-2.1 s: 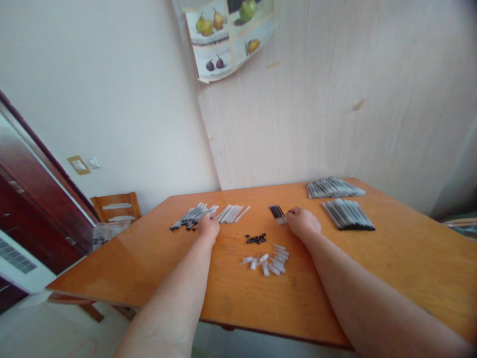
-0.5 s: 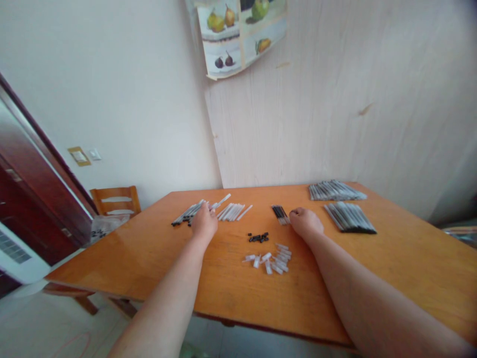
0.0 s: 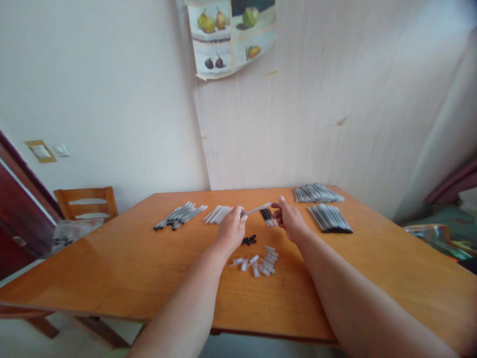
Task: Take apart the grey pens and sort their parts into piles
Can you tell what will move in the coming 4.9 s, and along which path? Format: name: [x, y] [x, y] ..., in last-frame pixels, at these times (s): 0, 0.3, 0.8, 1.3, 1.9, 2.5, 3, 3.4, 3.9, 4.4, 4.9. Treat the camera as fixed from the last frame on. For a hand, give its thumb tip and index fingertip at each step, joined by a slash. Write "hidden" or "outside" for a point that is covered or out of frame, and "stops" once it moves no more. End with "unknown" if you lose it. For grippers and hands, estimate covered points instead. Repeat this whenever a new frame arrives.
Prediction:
grey pen barrel: [255, 210] [257, 210] [261, 214] [261, 214] [261, 214] [242, 208] [235, 207] [235, 208] [234, 209] [234, 211] [236, 207]
clear pen cap: [269, 205] [270, 206] [272, 206] [271, 205] [271, 205] [274, 216] [273, 243] [276, 245] [275, 249] [275, 249] hidden
left hand: [245, 217]/[246, 215] [246, 219]/[248, 218] [256, 221]/[255, 224] [256, 218]/[258, 227] [257, 217]/[258, 227] [240, 210]/[244, 218] [234, 208]/[238, 215] [235, 209]/[238, 216] [235, 211]/[237, 215] [238, 213]/[238, 213] [240, 212]/[241, 211]
right hand: [280, 198]/[271, 208] [272, 201]/[272, 210] [272, 199]/[276, 210] [272, 199]/[278, 209] [271, 200]/[275, 210] [273, 212]/[276, 217] [276, 241]/[276, 242] [273, 240]/[277, 243] [272, 239]/[276, 242] [254, 227]/[257, 232] [248, 225]/[248, 232]

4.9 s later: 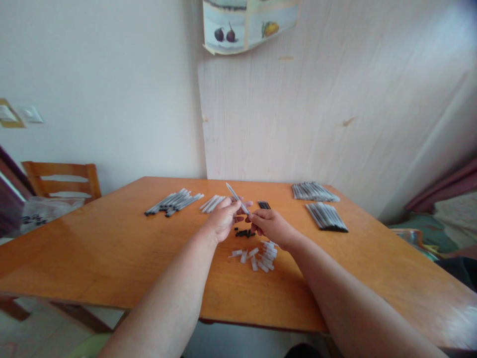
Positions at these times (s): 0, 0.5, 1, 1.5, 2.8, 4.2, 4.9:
grey pen barrel: [238, 198] [235, 199] [234, 199] [234, 199] [229, 201] [231, 203] [215, 201]
left hand: [242, 203]/[242, 202] [242, 200]/[239, 204] [243, 200]/[239, 204] [243, 200]/[239, 204] [235, 199]/[234, 203] [240, 201]/[238, 205] [217, 196]/[217, 199]
right hand: [249, 217]/[248, 225] [249, 216]/[251, 219] [250, 213]/[252, 219] [251, 214]/[251, 222] [253, 219]/[254, 221] [252, 218]/[253, 222] [267, 217]/[268, 221]

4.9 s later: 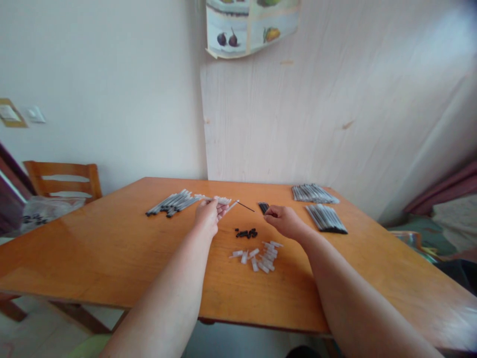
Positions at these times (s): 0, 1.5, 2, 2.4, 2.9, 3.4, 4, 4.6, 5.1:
grey pen barrel: [216, 202] [209, 193] [214, 196] [212, 202] stops
black ink refill: [249, 208] [271, 210] stops
left hand: [218, 197]/[218, 200] [219, 203]/[219, 202] [211, 206]/[209, 205] [211, 210]/[211, 209] [212, 212]/[212, 208] [210, 210]/[211, 206] [201, 210]/[200, 204] [178, 206]/[173, 201] [181, 197]/[173, 199]
right hand: [268, 218]/[268, 222] [280, 216]/[280, 220] [279, 216]/[280, 221] [278, 216]/[279, 220] [278, 216]/[279, 221] [279, 213]/[279, 219] stops

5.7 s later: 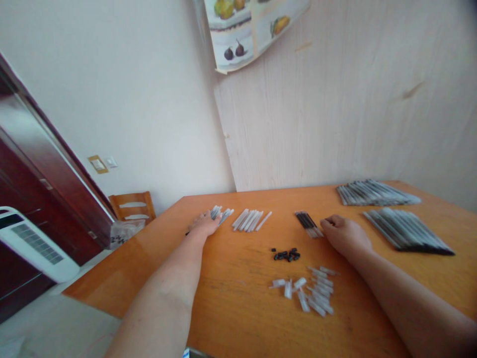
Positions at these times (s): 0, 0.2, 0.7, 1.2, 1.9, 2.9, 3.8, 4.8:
bunch of grey pens: [211, 219] [211, 220] [199, 232] [196, 238] [191, 241] stops
grey pen barrel: hidden hidden hidden hidden [221, 233] [284, 214] [300, 223] [263, 212]
clear pen cap: hidden hidden hidden hidden [228, 226] [297, 206] [315, 215] [309, 224]
left hand: [221, 215]/[210, 213] [220, 217]/[211, 214] [211, 227]/[202, 226] [210, 234]/[206, 229] [219, 240]/[216, 239] [277, 227]/[280, 221] [295, 232]/[292, 237] [263, 215]/[267, 223]
right hand: [322, 222]/[324, 228] [322, 223]/[324, 227] [322, 223]/[324, 226] [322, 222]/[323, 225] [322, 222]/[323, 227] [309, 210]/[304, 221] [317, 205]/[319, 219] [312, 223]/[313, 227]

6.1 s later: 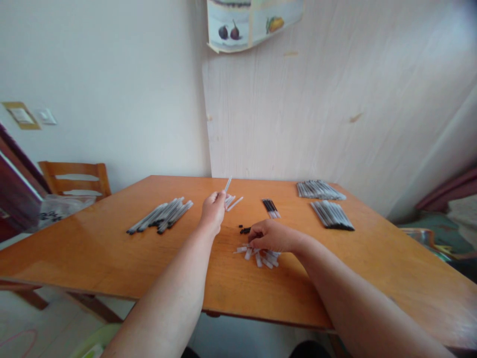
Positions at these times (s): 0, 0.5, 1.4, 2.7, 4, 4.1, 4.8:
grey pen barrel: [226, 189] [227, 195] [239, 196] [237, 198] stops
black pen tip: hidden [229, 212] [252, 211] stops
left hand: [225, 191]/[228, 199] [228, 194]/[230, 197] [245, 200]/[247, 201] [247, 200]/[243, 202] stops
right hand: [256, 246]/[251, 248] [253, 225]/[253, 230] [253, 213]/[252, 220] [252, 213]/[255, 219] [253, 214]/[255, 214] stops

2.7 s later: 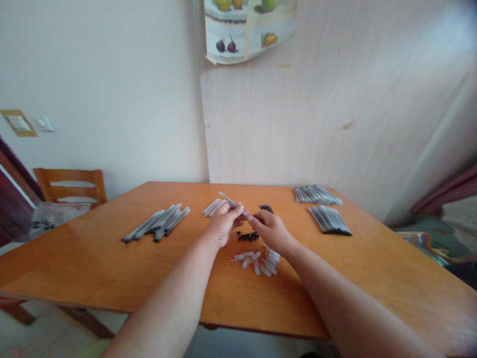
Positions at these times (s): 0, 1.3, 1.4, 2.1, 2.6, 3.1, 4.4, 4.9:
black pen tip: [251, 219] [249, 217] [249, 217] [250, 218] [249, 217] [252, 218] [253, 232] [251, 233]
right hand: [250, 219]/[253, 225] [251, 220]/[253, 221] [250, 220]/[253, 221] [250, 222]/[253, 221] [252, 221]/[253, 223] [253, 221]/[254, 221] [254, 228]/[256, 234] [253, 220]/[251, 222]

